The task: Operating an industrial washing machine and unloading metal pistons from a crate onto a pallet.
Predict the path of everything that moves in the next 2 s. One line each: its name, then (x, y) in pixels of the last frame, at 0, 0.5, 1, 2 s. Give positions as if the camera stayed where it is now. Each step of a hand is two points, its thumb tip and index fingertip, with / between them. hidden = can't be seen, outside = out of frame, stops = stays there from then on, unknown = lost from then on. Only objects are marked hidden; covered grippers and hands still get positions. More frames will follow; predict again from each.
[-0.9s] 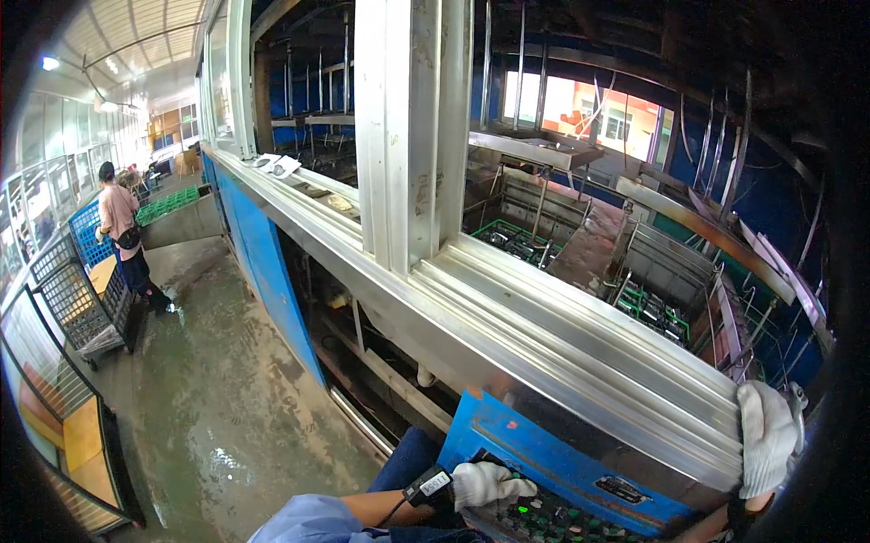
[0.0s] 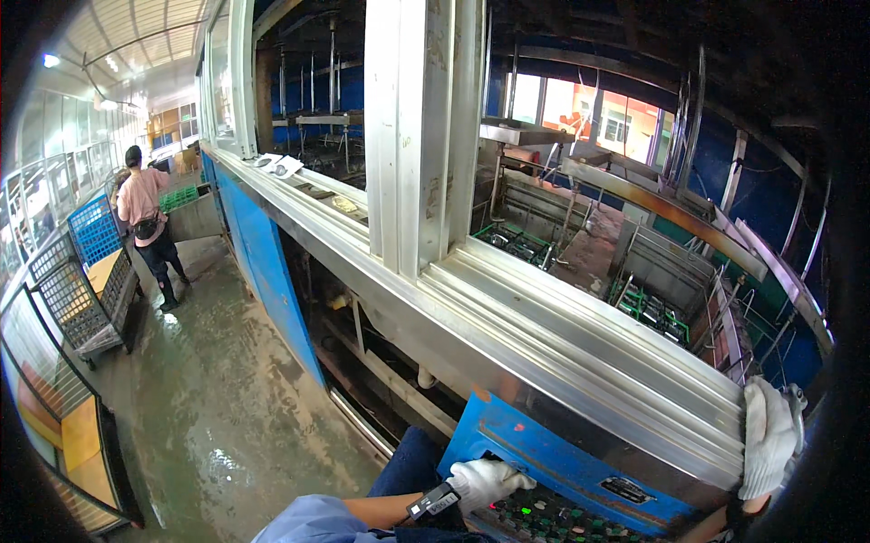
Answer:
left hand: (531, 485)/(528, 483) (485, 496)/(499, 486) (477, 479)/(466, 473) (505, 483)/(486, 488)
right hand: (757, 395)/(760, 388) (726, 460)/(750, 422) outside outside

